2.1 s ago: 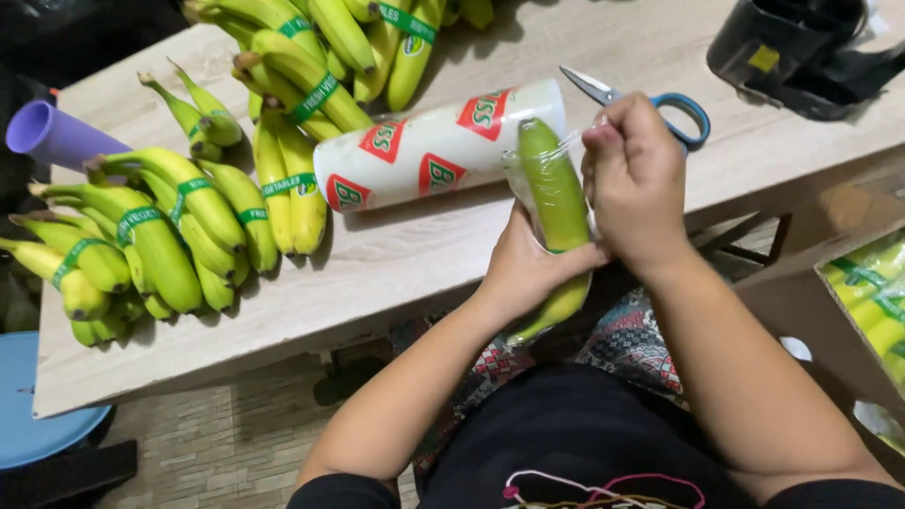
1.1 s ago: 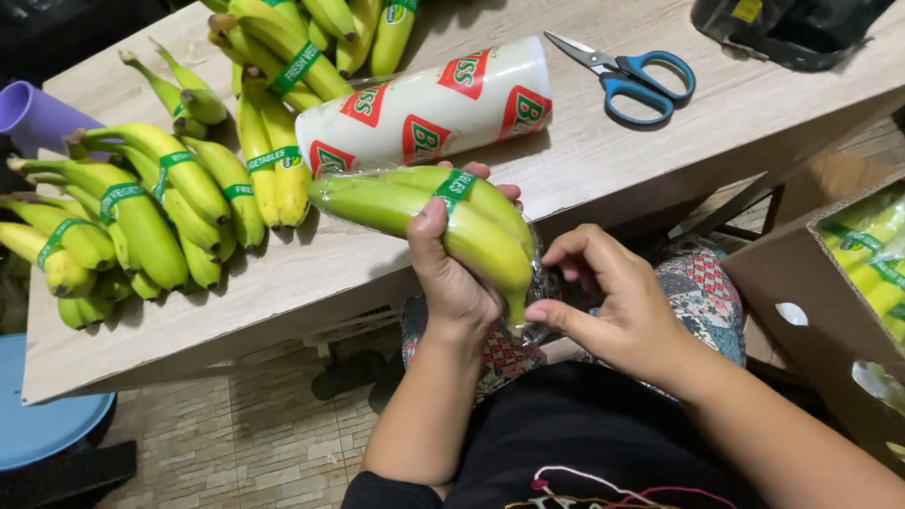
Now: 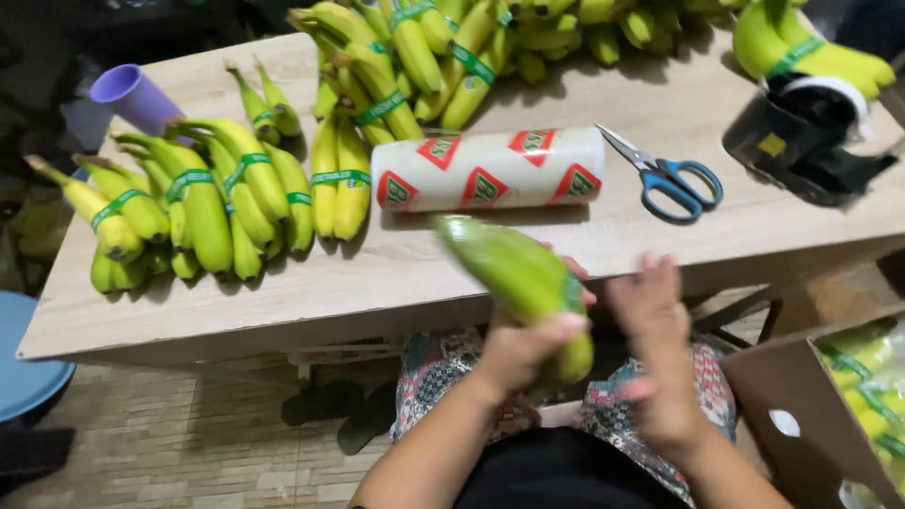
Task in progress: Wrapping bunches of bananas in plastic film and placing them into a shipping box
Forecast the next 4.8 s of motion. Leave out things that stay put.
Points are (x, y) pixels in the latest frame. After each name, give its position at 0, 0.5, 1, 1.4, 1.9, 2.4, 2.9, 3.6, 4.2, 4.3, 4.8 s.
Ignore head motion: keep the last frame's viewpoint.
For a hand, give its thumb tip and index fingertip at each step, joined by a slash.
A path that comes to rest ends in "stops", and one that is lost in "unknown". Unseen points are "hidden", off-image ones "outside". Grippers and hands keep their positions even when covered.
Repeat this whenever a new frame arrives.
green banana bunch in plastic film: (526, 290) (599, 344) (567, 340) (576, 335) (581, 335) (571, 359) (540, 360) (562, 386) (558, 385) (552, 395) (583, 375)
left hand: (581, 323)/(553, 257) (616, 388)/(581, 299) (599, 355)/(576, 307) (596, 355)/(576, 305) (564, 354)/(575, 309) (603, 371)/(592, 330) (570, 375)/(568, 341) (579, 376)/(607, 361) (572, 384)/(604, 359) (557, 396)/(588, 370) (577, 395)/(587, 344)
right hand: (639, 394)/(613, 285) (607, 346)/(628, 300) (652, 335)/(660, 308) (630, 321)/(632, 316) (666, 327)/(661, 342) (696, 318)/(686, 326) (667, 295)/(655, 315) (637, 284)/(614, 274) (660, 294)/(644, 309) (654, 301)/(639, 317) (683, 354)/(661, 337)

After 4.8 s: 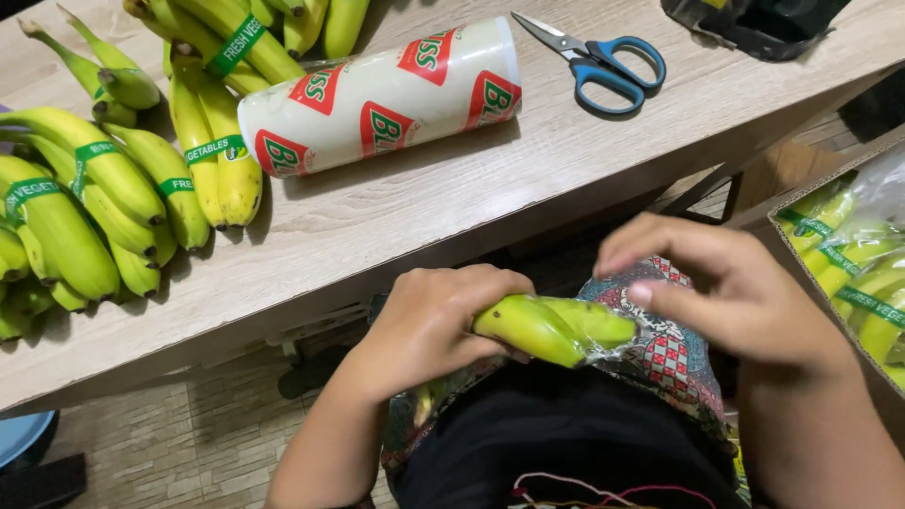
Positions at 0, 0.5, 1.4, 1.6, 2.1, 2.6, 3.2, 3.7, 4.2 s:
green banana bunch in plastic film: (530, 332) (523, 335) (486, 344) (477, 341) (517, 320) (538, 292) (689, 275) (573, 314) (567, 341)
left hand: (527, 355)/(531, 296) (518, 363)/(518, 303) (511, 351)/(520, 306) (501, 338)/(504, 304) (540, 300)/(543, 265) (557, 264)/(540, 245) (602, 313)/(586, 286) (589, 359)/(574, 281) (579, 383)/(574, 312)
right hand: (631, 293)/(606, 277) (593, 341)/(572, 332) (631, 235)/(636, 245) (641, 245)/(639, 259) (621, 238)/(607, 259) (603, 184)/(573, 135) (713, 302)/(685, 252) (648, 287)/(675, 208) (617, 276)/(620, 291)

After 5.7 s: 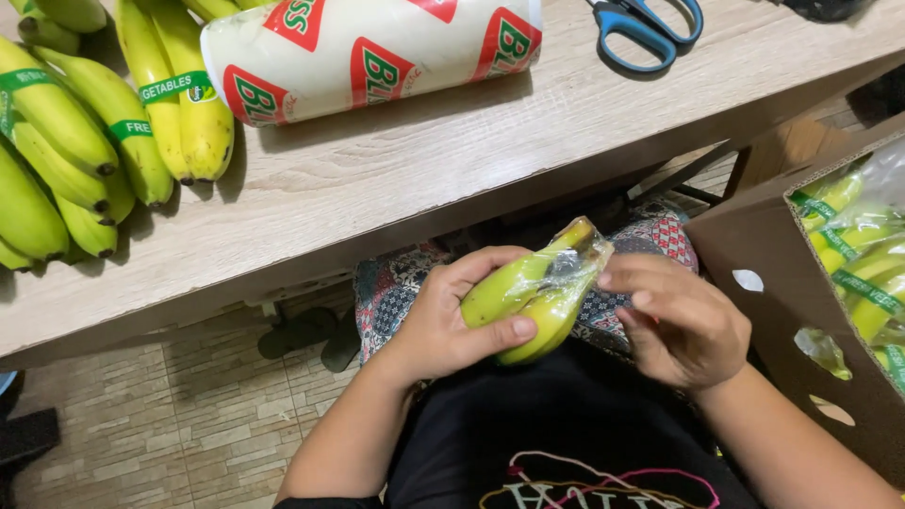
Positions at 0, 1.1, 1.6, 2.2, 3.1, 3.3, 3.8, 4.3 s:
green banana bunch in plastic film: (530, 297) (531, 288) (518, 322) (505, 330) (509, 286) (512, 267) (529, 288) (557, 309)
left hand: (532, 329)/(536, 264) (548, 300)/(532, 244) (542, 326)/(540, 282) (528, 313)/(538, 281) (538, 336)/(486, 244) (525, 322)/(473, 213) (539, 345)/(502, 237) (553, 364)/(551, 246)
right hand: (626, 313)/(639, 302) (596, 260)/(586, 274) (570, 293)/(561, 285) (553, 308)/(546, 327) (566, 269)/(550, 279) (543, 310)/(534, 286) (564, 321)/(569, 228) (588, 370)/(578, 260)

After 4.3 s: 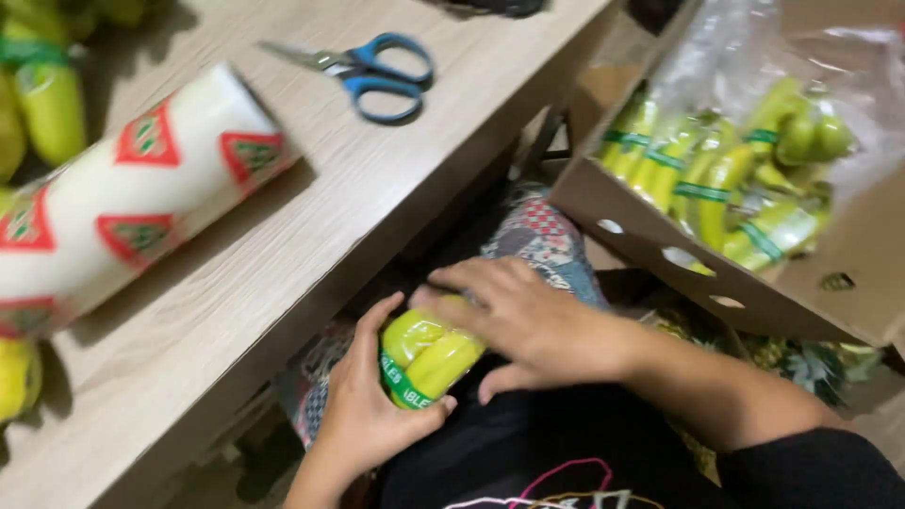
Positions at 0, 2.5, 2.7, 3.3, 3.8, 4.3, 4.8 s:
yellow banana pair with green band: (14, 376) hidden (82, 437) (194, 311) (189, 322) (178, 343) (197, 369)
roll of plastic film: (134, 202) (134, 202) (134, 202) (134, 202) (134, 202) (124, 234) (114, 271)
right hand: (473, 398)/(421, 303) (514, 201)/(517, 184) (339, 318)/(310, 278) (619, 162)/(620, 145) (634, 124)/(635, 113) (200, 180)/(159, 45) (277, 358)/(171, 303)

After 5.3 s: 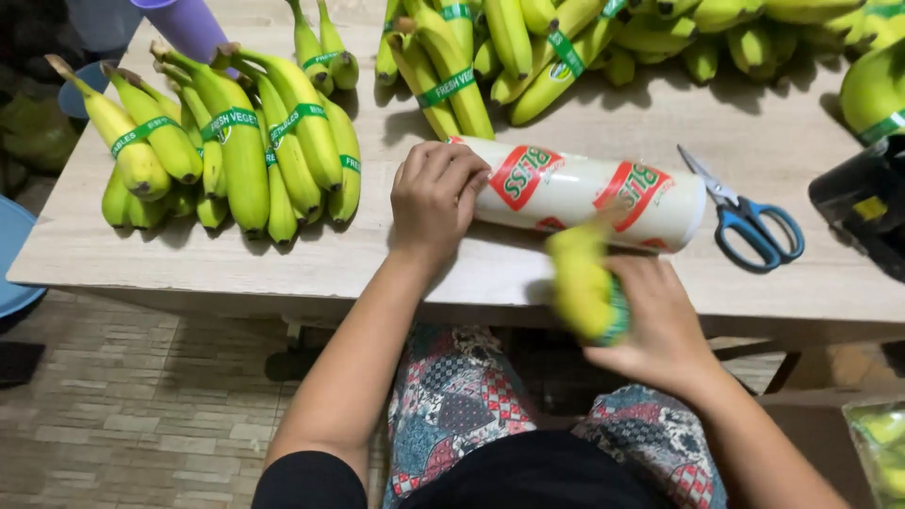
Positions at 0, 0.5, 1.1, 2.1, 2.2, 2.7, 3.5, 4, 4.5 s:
yellow banana pair with green band: (591, 290) (701, 286) (694, 300) (774, 150) (717, 137) (677, 168) (677, 168) (658, 170) (637, 130)
roll of plastic film: (573, 194) (564, 215) (557, 223) (582, 241) (581, 241) (564, 232) (571, 239) (577, 238) (621, 237)
left hand: (486, 172)/(482, 171) (475, 137)/(485, 120) (546, 182)/(540, 178) (551, 226)/(555, 231) (551, 223)/(555, 231) (559, 198)/(561, 211) (553, 217)/(566, 227) (562, 187)/(573, 200) (580, 179)/(583, 190)
right hand: (585, 352)/(606, 269) (695, 324)/(679, 263) (673, 350)/(664, 289) (720, 192)/(775, 138) (675, 187)/(729, 125) (624, 234)/(649, 213) (714, 226)/(707, 237) (669, 217)/(679, 148) (659, 189)/(657, 110)

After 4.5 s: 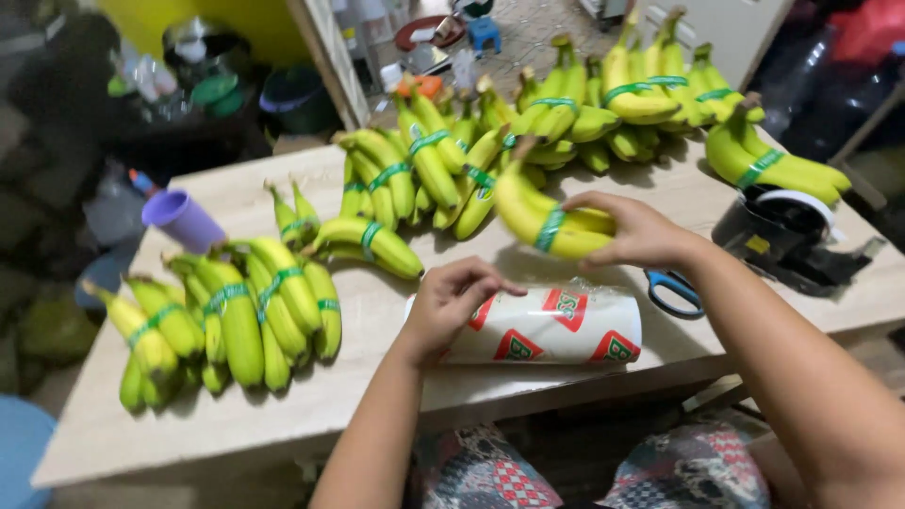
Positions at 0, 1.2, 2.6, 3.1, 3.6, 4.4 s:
yellow banana pair with green band: (552, 223) (514, 313) (501, 255) (503, 274) (507, 305) (512, 338)
roll of plastic film: (526, 325) (506, 331) stops
left hand: (503, 279)/(510, 286) (498, 271)/(489, 280) (484, 259)/(481, 261) (482, 271)/(467, 273) (468, 257)/(449, 264) (451, 271)/(441, 286)
right hand: (582, 265)/(562, 206) (570, 336)/(589, 322) (588, 205)/(577, 218) (594, 211)/(593, 225) (605, 243)/(598, 254) (566, 289)/(577, 285)

